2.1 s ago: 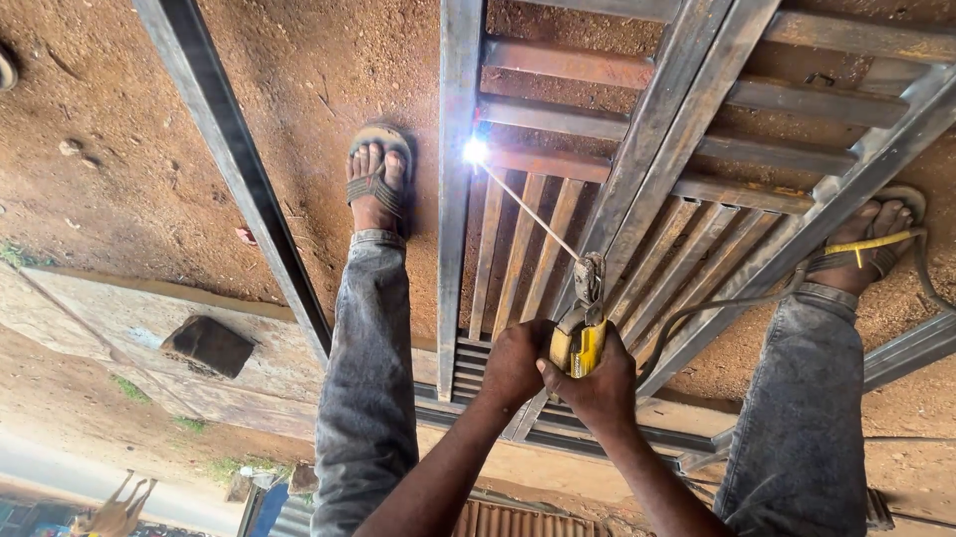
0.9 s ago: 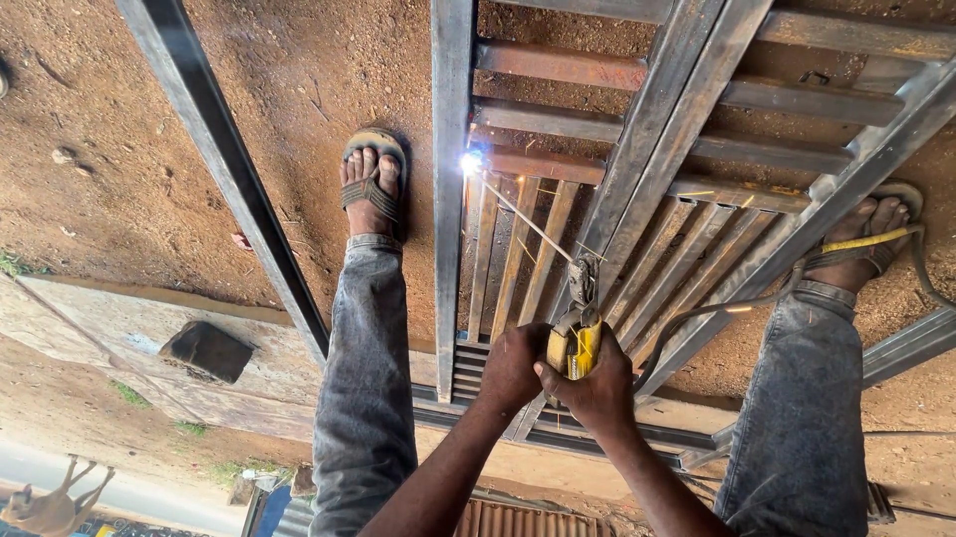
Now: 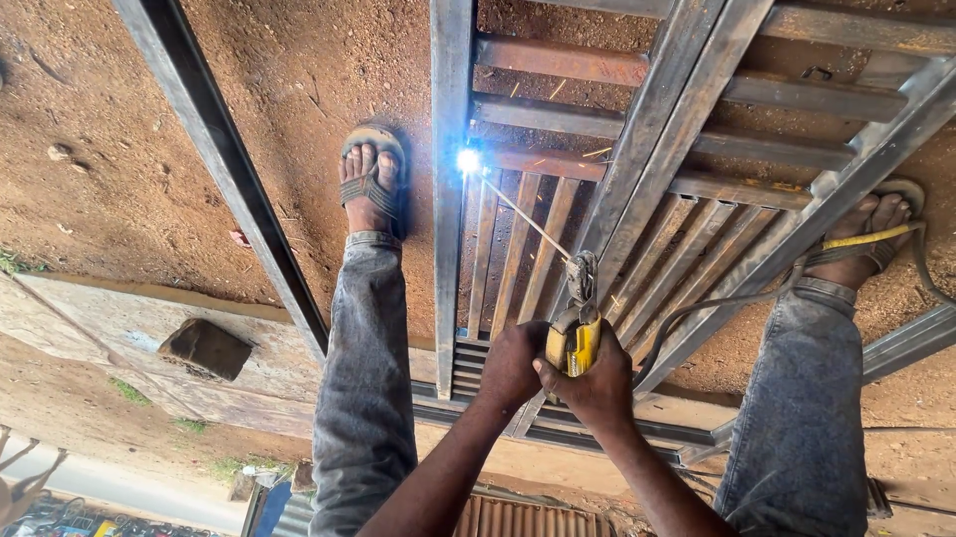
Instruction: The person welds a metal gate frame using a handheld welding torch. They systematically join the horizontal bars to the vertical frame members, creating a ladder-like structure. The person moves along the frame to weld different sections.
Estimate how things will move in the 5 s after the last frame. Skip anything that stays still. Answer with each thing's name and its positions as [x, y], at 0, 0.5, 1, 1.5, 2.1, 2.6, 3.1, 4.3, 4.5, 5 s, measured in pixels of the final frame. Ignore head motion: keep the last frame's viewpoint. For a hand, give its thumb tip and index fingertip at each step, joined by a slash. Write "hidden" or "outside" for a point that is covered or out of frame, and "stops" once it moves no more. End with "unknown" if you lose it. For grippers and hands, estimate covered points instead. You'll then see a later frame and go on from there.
yellow welding electrode holder with rod: [581, 319] [585, 320] [579, 317] [588, 320] [583, 314] [584, 316] [633, 316] [582, 320] [579, 318] [583, 311]
left hand: [553, 356]/[552, 337] [552, 353]/[554, 333] [555, 353]/[554, 334] [554, 350]/[558, 331] [554, 352]/[555, 336] [559, 351]/[558, 332] [558, 335]/[568, 327] [564, 414]/[575, 396] [568, 411]/[578, 395] [570, 404]/[577, 385]
right hand: [535, 364]/[566, 324] [541, 362]/[571, 326] [537, 361]/[570, 321] [542, 358]/[575, 320] [541, 358]/[574, 319] [547, 358]/[577, 325] [590, 371]/[621, 318] [562, 374]/[598, 312] [557, 373]/[591, 311] [564, 367]/[596, 305]

